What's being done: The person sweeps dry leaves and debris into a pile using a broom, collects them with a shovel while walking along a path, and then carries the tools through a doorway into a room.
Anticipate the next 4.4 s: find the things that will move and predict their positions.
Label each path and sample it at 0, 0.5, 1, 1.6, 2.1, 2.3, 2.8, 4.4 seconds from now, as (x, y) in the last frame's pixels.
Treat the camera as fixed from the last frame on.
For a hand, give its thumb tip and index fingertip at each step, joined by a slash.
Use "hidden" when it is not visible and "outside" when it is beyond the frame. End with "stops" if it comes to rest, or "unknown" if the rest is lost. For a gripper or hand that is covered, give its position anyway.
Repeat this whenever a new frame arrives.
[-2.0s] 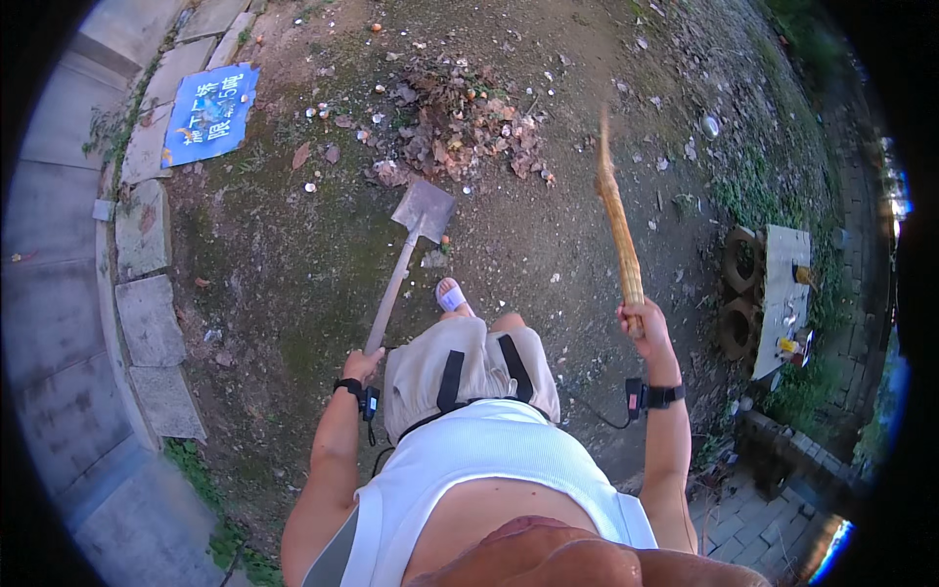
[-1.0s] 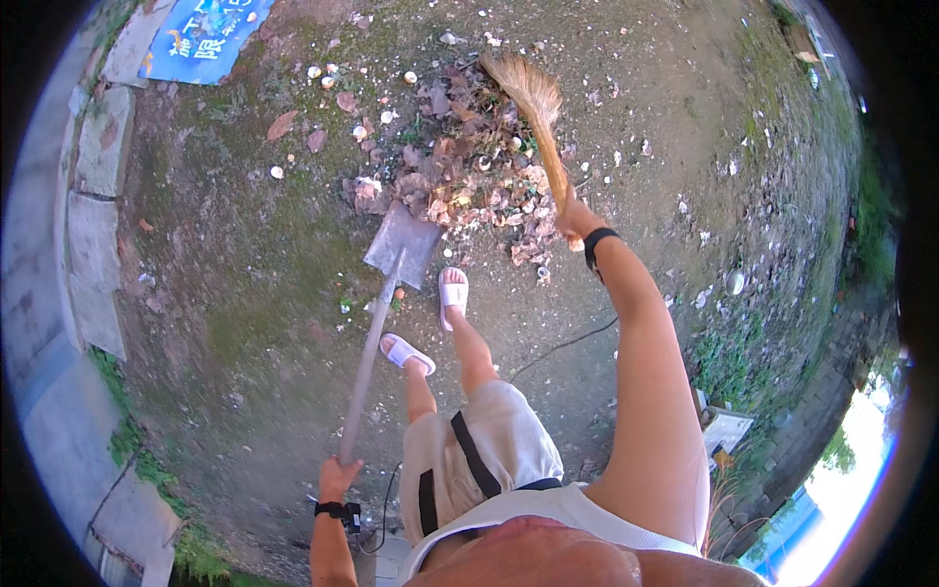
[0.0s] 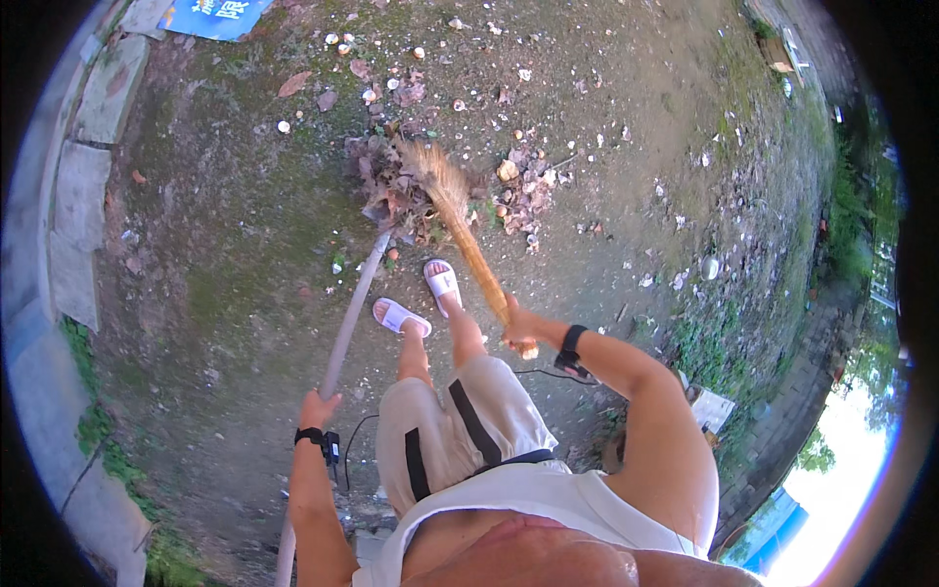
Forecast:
long-handled metal shovel: (358, 299) (358, 296) (361, 294) (353, 312) (372, 300) (374, 297) (389, 313) (274, 561)
short straw broom: (464, 238) (570, 227) (559, 226) (466, 241) (458, 244) (463, 249) (493, 250) (209, 554)
pile of dry leaves and debris: (403, 185) (431, 174) (431, 174) (393, 179) (386, 168) (388, 169) (387, 175) (185, 496)
left hand: (338, 397)/(324, 399) (334, 398)/(321, 398) (336, 395)/(321, 397) (337, 394)/(326, 395) (375, 374)/(365, 378) (381, 385)/(370, 388) (410, 423)/(403, 424) (330, 574)/(330, 565)
right hand: (504, 337)/(506, 295) (594, 317)/(600, 280) (538, 268)/(543, 270) (512, 317)/(507, 292) (484, 314)/(484, 289) (487, 314)/(485, 290) (536, 346)/(534, 290) (251, 570)/(226, 545)

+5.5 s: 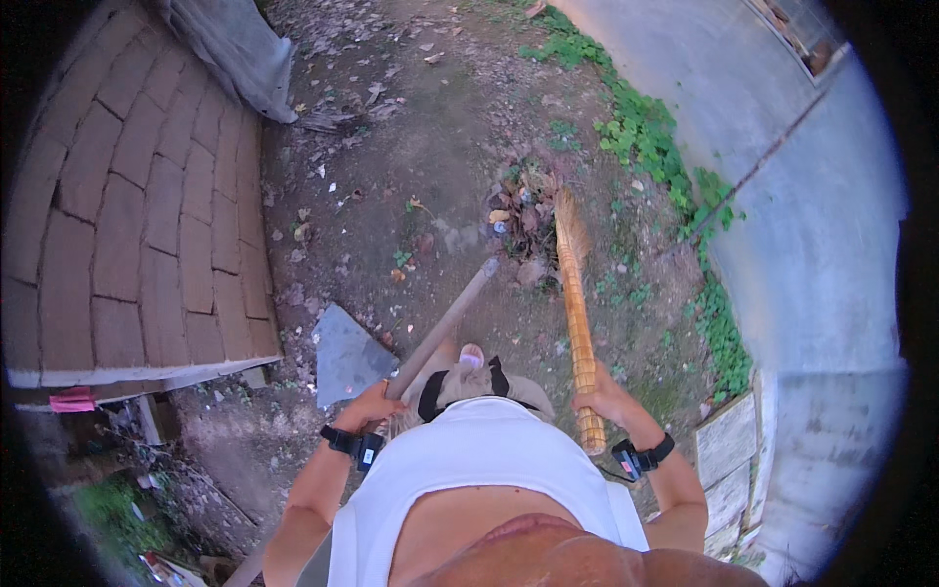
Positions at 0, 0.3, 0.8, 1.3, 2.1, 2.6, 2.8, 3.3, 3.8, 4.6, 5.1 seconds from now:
long-handled metal shovel: (448, 323) (432, 188) (431, 59) (412, 4) outside outside outside outside outside outside outside
short straw broom: (577, 316) (542, 159) (508, 36) outside outside outside outside outside outside outside outside
pile of dry leaves and debris: (525, 217) (494, 103) (478, 12) outside outside outside outside outside outside outside outside
left hand: (407, 408)/(401, 400) (390, 254)/(387, 252) (395, 83)/(391, 88) (388, 14)/(385, 19) outside outside outside outside outside outside outside
right hand: (572, 406)/(581, 372) (548, 225)/(554, 210) (503, 51)/(515, 56) outside outside outside outside outside outside outside outside

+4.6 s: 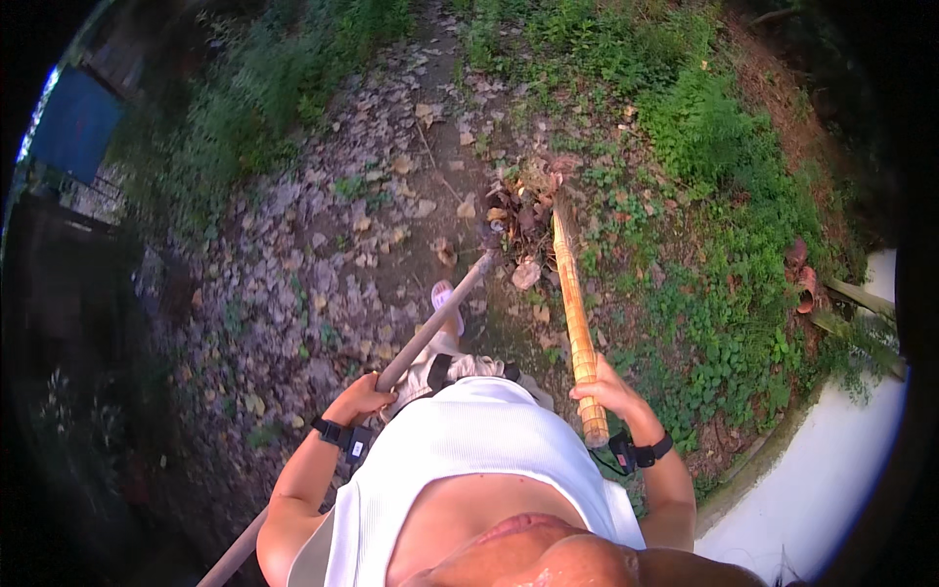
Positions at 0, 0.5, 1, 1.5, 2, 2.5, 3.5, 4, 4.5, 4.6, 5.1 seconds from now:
long-handled metal shovel: (445, 311) (439, 107) (430, 16) outside outside outside outside outside outside stops
short straw broom: (575, 311) (542, 79) outside outside outside outside outside outside outside stops
pile of dry leaves and debris: (521, 217) (502, 36) outside outside outside outside outside outside outside stops
left hand: (393, 395)/(385, 391) (392, 151)/(382, 157) (400, 34)/(394, 40) outside outside outside outside outside outside stops
right hand: (573, 389)/(580, 361) (544, 112)/(551, 112) outside outside outside outside outside outside outside stops

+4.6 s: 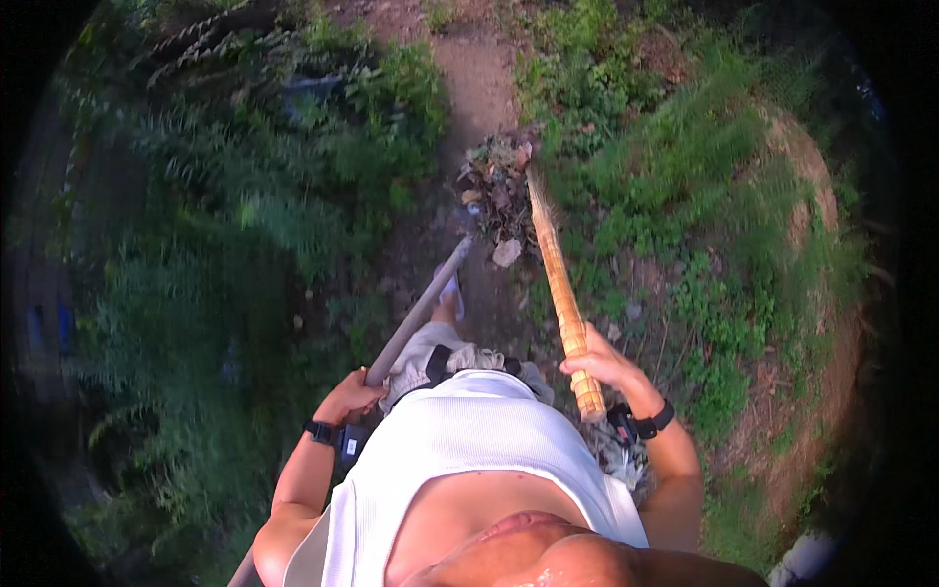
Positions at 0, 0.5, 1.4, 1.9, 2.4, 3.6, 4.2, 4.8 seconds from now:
long-handled metal shovel: (427, 298) (446, 98) outside outside outside outside outside outside
short straw broom: (559, 286) (554, 63) outside outside outside outside outside outside
pile of dry leaves and debris: (496, 188) (501, 21) outside outside outside outside hidden hidden
left hand: (390, 390)/(382, 384) (411, 146)/(400, 153) outside/(406, 3) outside outside outside outside outside
right hand: (566, 367)/(570, 337) (567, 96)/(569, 95) outside outside outside outside outside outside

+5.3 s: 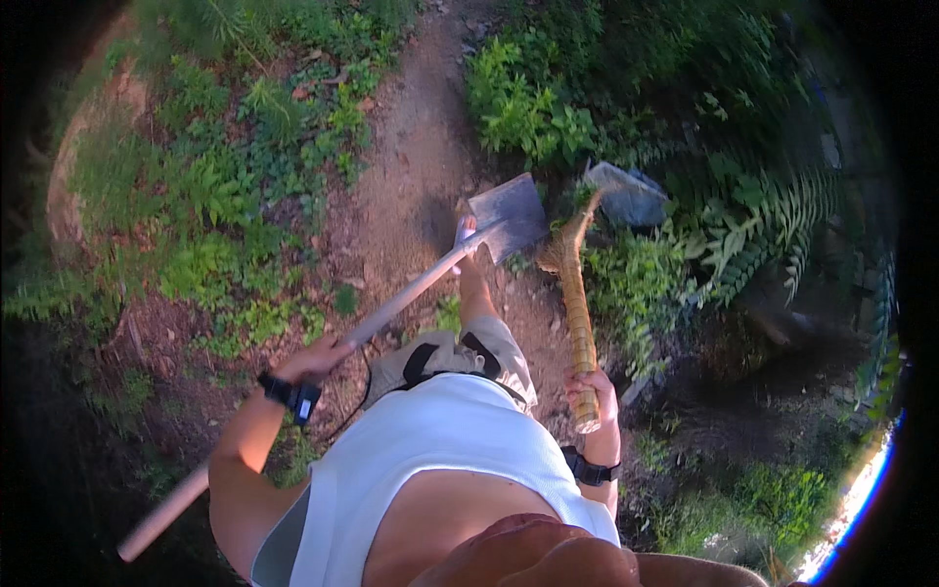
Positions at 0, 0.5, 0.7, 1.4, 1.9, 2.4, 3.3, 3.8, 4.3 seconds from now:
long-handled metal shovel: (425, 280) (380, 88) (374, 41) outside outside outside outside outside outside
short straw broom: (575, 301) (545, 18) outside outside outside outside hidden hidden hidden
left hand: (357, 345)/(345, 361) (319, 180)/(316, 203) (325, 112)/(326, 133) outside outside outside outside outside outside
right hand: (585, 375)/(577, 361) (565, 70)/(559, 66) (536, 0)/(535, 4) outside outside outside unknown

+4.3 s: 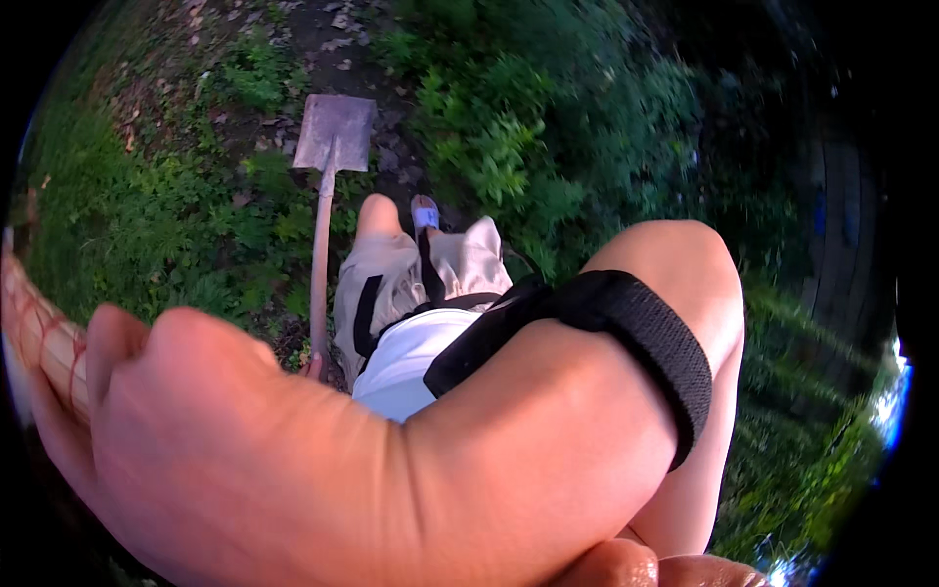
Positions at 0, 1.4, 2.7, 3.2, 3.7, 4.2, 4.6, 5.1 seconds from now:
long-handled metal shovel: (320, 252) outside hidden hidden hidden hidden hidden hidden
left hand: (339, 328)/(349, 344) outside unknown

